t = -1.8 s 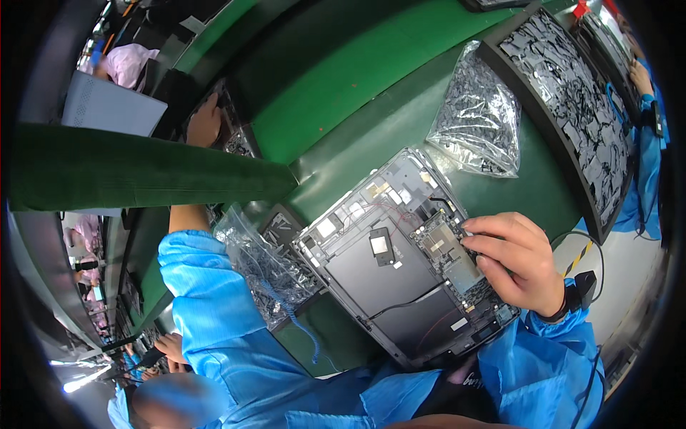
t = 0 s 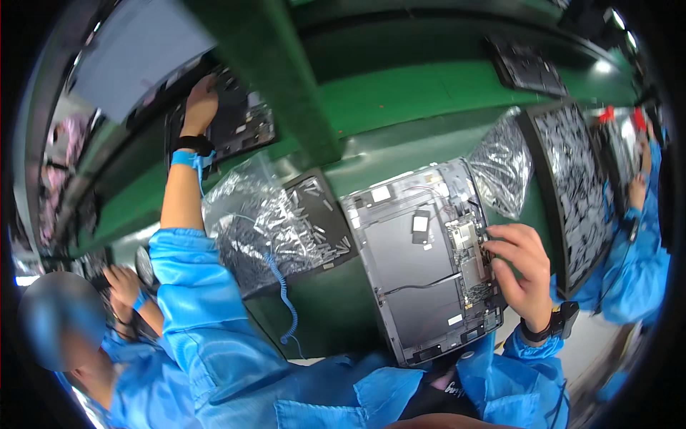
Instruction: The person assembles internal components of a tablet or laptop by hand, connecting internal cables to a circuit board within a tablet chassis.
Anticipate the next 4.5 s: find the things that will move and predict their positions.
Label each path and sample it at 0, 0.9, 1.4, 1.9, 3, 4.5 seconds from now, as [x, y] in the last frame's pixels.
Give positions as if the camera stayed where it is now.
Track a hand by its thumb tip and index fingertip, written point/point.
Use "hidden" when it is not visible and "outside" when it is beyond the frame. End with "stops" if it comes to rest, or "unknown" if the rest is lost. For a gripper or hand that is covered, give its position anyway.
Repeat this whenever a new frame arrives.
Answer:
open grey tablet chassis: [423, 261] [423, 261] [423, 261] [423, 261] [423, 261] [437, 290]
open grey tablet chassis: [230, 113] [252, 98] [244, 103] [351, 24] [547, 117] [547, 117]
left hand: [192, 99]/[193, 86] [219, 120]/[218, 122] [208, 137]/[212, 132] [187, 212]/[185, 170] [354, 302]/[337, 244] [361, 356]/[341, 315]
right hand: [492, 265]/[488, 248] [318, 73]/[315, 83] [271, 100]/[276, 98] [405, 20]/[394, 14] [510, 232]/[519, 185] [511, 346]/[513, 268]

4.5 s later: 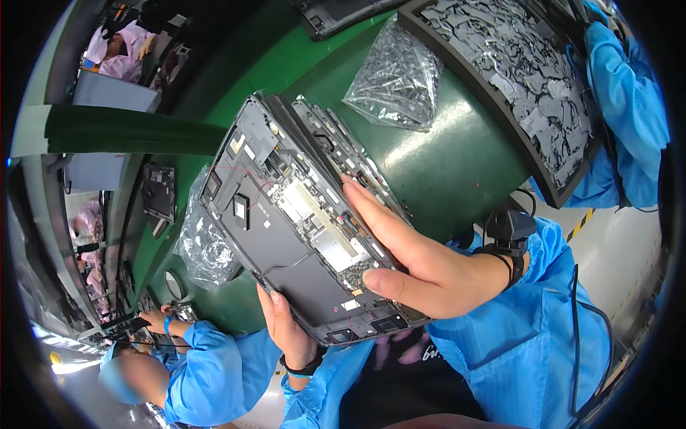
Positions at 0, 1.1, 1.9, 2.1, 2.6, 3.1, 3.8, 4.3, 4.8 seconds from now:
open grey tablet chassis: [300, 225] [241, 76] [203, 117] stops
open grey tablet chassis: [343, 13] [343, 13] [332, 18] [309, 19] [264, 122] [321, 229] [330, 221] stops
left hand: [274, 293]/[265, 262] [265, 242]/[249, 215] [283, 239]/[249, 209] [269, 237]/[233, 203] [206, 110]/[239, 84] [276, 260]/[265, 229] [207, 216]/[203, 201] [244, 221]/[241, 208] [251, 217]/[247, 206]
right hand: [368, 282]/[352, 187] [263, 50]/[260, 51] outside outside [315, 130]/[346, 67] [418, 161]/[401, 139] [313, 170]/[301, 157] [379, 101]/[376, 97] [368, 103]/[367, 101]

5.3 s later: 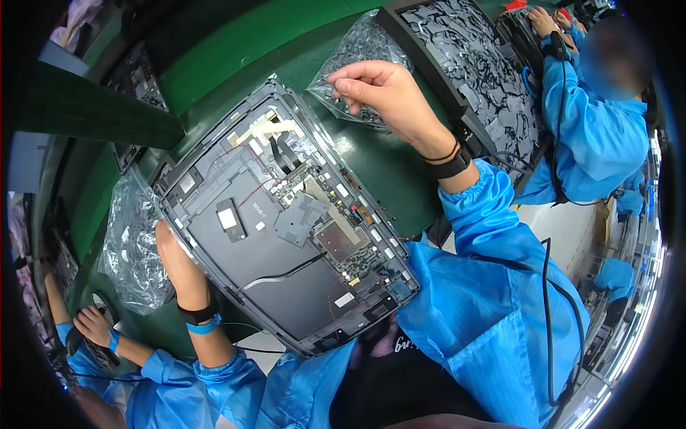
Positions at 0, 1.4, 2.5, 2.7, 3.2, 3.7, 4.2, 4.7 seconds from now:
tiny metal strip: hidden [216, 250] [226, 251] [222, 247] [234, 167] [247, 114] stops
left hand: [190, 226]/[185, 216] [207, 259]/[206, 235] [233, 261]/[234, 249] [241, 262]/[247, 250] [183, 149]/[181, 134] [237, 128]/[236, 116] [242, 125]/[235, 120] [235, 131]/[234, 119]
right hand: [339, 86]/[329, 83] [296, 100]/[276, 91] [237, 246]/[222, 238] [242, 255]/[220, 244] [272, 98]/[266, 89] [286, 112]/[275, 104] [267, 107]/[267, 96] [270, 108]/[280, 101]

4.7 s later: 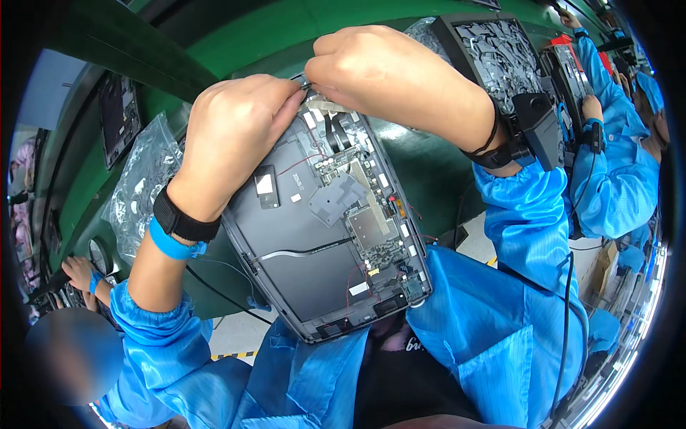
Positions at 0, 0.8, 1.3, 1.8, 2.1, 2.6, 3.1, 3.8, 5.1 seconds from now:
open grey tablet chassis: [322, 212] [322, 212] [322, 212] [322, 212] [322, 212] [322, 212] [322, 212] [316, 207] outside
small grey cover plate: [337, 199] [354, 193] [315, 160] [324, 93] [321, 91] [324, 94] [323, 97] [328, 101] hidden
left hand: [288, 99]/[289, 88] [312, 206]/[310, 176] [297, 137]/[306, 133] [290, 96]/[289, 81] [292, 92]/[287, 89] [296, 93]/[288, 91] [296, 96]/[291, 92] [248, 275]/[214, 230] [277, 241]/[229, 205]
right hand: [327, 86]/[338, 80] [386, 195]/[372, 161] [374, 177]/[351, 166] [359, 131]/[353, 114] [357, 130]/[342, 110] [367, 128]/[363, 114] [370, 136]/[367, 120] [408, 224]/[394, 174] outside

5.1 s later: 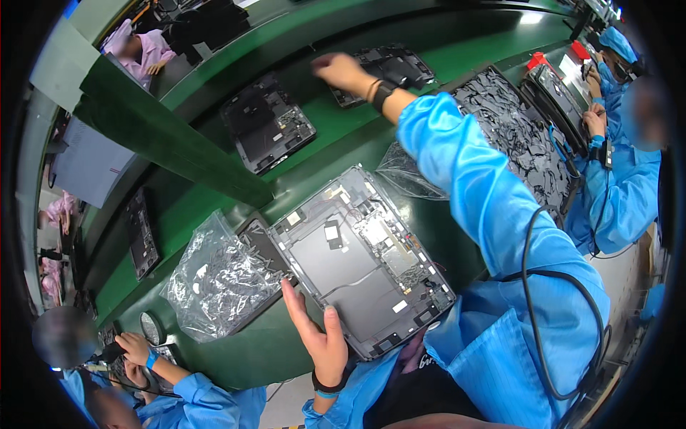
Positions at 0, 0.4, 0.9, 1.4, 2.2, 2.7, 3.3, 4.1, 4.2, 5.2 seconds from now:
open grey tablet chassis: [383, 73] [368, 78] [351, 63] [360, 249] [367, 272] stops
left hand: [332, 308]/[290, 283] [314, 306]/[268, 281] [300, 222]/[295, 183] [296, 272]/[293, 239] [252, 265]/[253, 263] [253, 271]/[248, 268] [297, 284]/[291, 280] [333, 271]/[329, 265] [334, 270]/[329, 265] [339, 268]/[336, 264]
right hand: [319, 71]/[320, 66] [402, 71]/[417, 65] [400, 46]/[398, 51] [500, 229]/[482, 192] [422, 271]/[399, 259] [410, 167]/[407, 163] [394, 174]/[395, 172] [400, 171]/[401, 168] [400, 169]/[401, 167] [370, 184]/[361, 168]

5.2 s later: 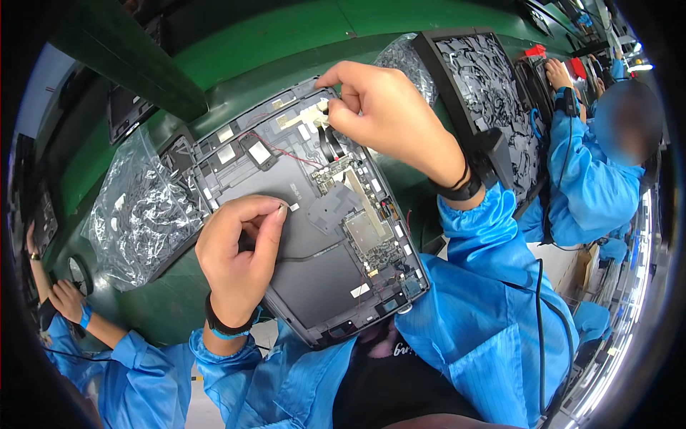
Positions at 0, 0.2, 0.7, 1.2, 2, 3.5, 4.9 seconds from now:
tiny metal strip: [282, 206] [284, 204] [281, 197] [282, 199] [267, 192] [295, 101] [293, 101]
left hand: [277, 210]/[273, 204] [278, 207]/[272, 202] [278, 206]/[272, 196] [275, 206]/[269, 197] [258, 207]/[257, 184] [275, 108]/[276, 96] [285, 111]/[270, 115]
right hand: [334, 103]/[326, 83] [335, 100]/[329, 86] [345, 92]/[332, 78] [336, 101]/[318, 87] [343, 77]/[325, 70] [318, 108]/[316, 99] [311, 103]/[317, 95]

